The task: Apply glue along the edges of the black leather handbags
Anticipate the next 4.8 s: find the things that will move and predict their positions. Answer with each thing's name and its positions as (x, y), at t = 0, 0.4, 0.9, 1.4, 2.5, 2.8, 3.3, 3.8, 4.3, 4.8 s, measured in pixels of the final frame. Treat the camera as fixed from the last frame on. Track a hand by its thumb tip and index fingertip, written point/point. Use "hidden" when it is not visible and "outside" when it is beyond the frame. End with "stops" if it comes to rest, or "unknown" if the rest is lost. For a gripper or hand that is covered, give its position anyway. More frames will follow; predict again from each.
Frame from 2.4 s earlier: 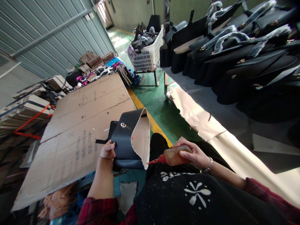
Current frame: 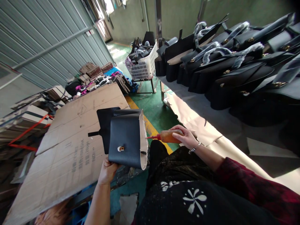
glue bottle with red nozzle: (170, 136) (172, 140) (170, 138) (173, 145) (173, 148) (173, 147) (175, 151) (177, 150) (175, 152) (174, 153)
right hand: (171, 134)/(171, 132) (174, 137)/(173, 135) (172, 135)/(171, 134) (175, 141)/(174, 139) (176, 144)/(175, 142) (176, 144)/(175, 142) (177, 148)/(176, 145) (179, 146)/(176, 143) (178, 149)/(176, 146) (176, 151)/(174, 147)

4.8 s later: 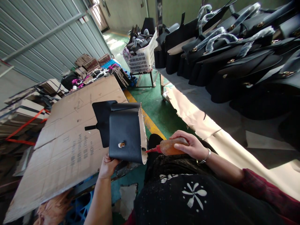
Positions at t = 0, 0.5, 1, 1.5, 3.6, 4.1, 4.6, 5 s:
black leather handbag: (123, 133) (124, 132) (124, 132) (122, 129) hidden (116, 127) (120, 120) (119, 123)
glue bottle with red nozzle: (172, 146) (172, 145) (172, 144) (175, 147) (189, 131) (172, 130) (168, 122) (166, 126)
left hand: (122, 160)/(119, 157) (122, 160)/(120, 157) (122, 160)/(120, 157) (123, 152)/(120, 149) unknown
right hand: (174, 145)/(172, 141) (173, 143)/(172, 139) (174, 142)/(173, 138) (180, 135)/(169, 138) (198, 124)/(187, 124) (174, 130)/(174, 125) (169, 122)/(169, 118) (167, 125)/(167, 122)

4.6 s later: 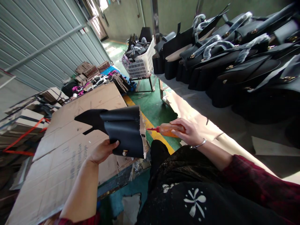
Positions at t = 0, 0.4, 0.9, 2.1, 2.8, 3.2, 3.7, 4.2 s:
black leather handbag: (122, 130) (120, 132) (120, 139) (121, 145) stops
glue bottle with red nozzle: (171, 130) (169, 134) (171, 137) (172, 145) (172, 139) (174, 144) (173, 143) (175, 157)
left hand: (120, 142)/(124, 142) (120, 146)/(123, 143) (120, 154)/(123, 151) (121, 162)/(121, 159) (121, 164)/(121, 159) (122, 166)/(121, 163) (122, 166)/(120, 164) (122, 167)/(119, 168)
right hand: (172, 131)/(172, 126) (170, 133)/(170, 130) (172, 136)/(171, 132) (174, 143)/(173, 139) (174, 138)/(173, 134) (176, 142)/(175, 139) (176, 142)/(175, 139) (177, 154)/(175, 150)

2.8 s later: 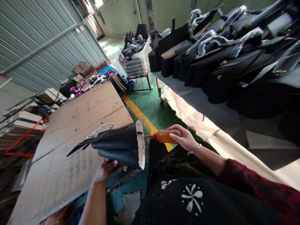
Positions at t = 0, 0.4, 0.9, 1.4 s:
glue bottle with red nozzle: (167, 136) (169, 141) (169, 140) (170, 154)
left hand: (118, 162)/(117, 158) (118, 164)/(118, 162) (118, 165)/(117, 162) (119, 165)/(117, 166)
right hand: (169, 135)/(169, 132) (171, 139)/(170, 136) (171, 139)/(170, 136) (173, 151)/(170, 147)

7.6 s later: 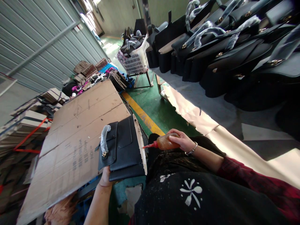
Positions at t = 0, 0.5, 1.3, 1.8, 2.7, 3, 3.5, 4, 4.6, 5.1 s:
black leather handbag: (123, 148) (123, 148) (123, 148) (123, 149) (108, 143) (106, 133) (113, 138) (116, 142) (119, 147) (119, 147)
glue bottle with red nozzle: (167, 142) (170, 153) (172, 156) (176, 152) (179, 143) (179, 144) (173, 142) (170, 143) (166, 140) (166, 144)
left hand: (115, 161)/(115, 159) (115, 161)/(114, 161) (115, 157)/(113, 153) (120, 169)/(119, 159) (95, 160)/(90, 147) (99, 144)/(92, 135) (113, 154)/(107, 145) unknown
right hand: (169, 138)/(168, 136) (173, 149)/(171, 147) (175, 152)/(172, 149) (178, 141)/(168, 144) (184, 133)/(174, 135) (183, 134)/(174, 135) (178, 136)/(175, 136) (173, 140)/(172, 137) (168, 138)/(167, 134) (167, 143)/(165, 139)

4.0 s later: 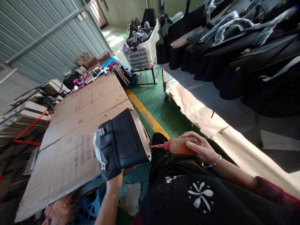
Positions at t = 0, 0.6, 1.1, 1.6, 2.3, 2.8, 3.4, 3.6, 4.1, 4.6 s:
black leather handbag: (121, 141) (124, 145) (124, 145) (123, 145) (123, 145) (124, 142) (125, 138) (125, 138) (120, 139) (119, 131)
glue bottle with red nozzle: (181, 146) (178, 142) (177, 146) (173, 137) (171, 135) (184, 149) (161, 151) (161, 152) (158, 155) (168, 155)
right hand: (186, 143)/(183, 139) (181, 141)/(178, 136) (179, 145)/(176, 140) (175, 136)/(173, 131) (173, 133)/(172, 130) (188, 139)/(178, 142) (165, 142)/(155, 136) (163, 141)/(153, 138) (160, 143)/(148, 142) (172, 142)/(156, 138)

